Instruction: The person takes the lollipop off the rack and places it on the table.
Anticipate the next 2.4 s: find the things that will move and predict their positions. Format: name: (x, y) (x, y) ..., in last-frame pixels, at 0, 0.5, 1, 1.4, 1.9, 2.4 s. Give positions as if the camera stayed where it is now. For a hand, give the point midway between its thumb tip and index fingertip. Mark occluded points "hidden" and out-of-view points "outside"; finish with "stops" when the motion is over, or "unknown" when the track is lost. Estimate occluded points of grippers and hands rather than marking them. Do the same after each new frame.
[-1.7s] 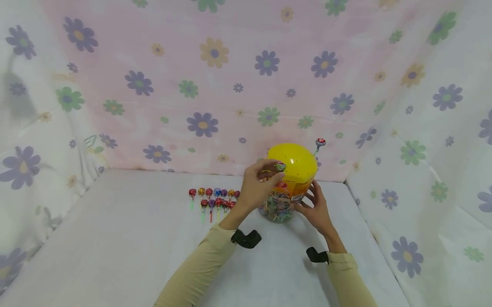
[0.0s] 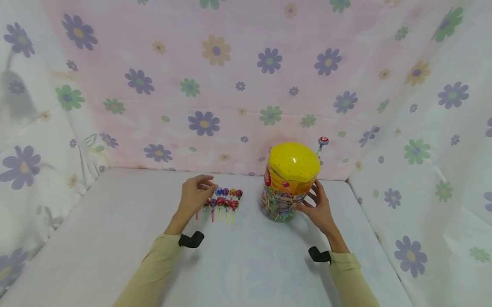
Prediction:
red and blue lollipop with green stick: (324, 141) (324, 141) (325, 141) (331, 131) (264, 168) (190, 201)
left hand: (212, 181) (294, 139) (319, 141) (327, 132) (259, 167) (186, 200)

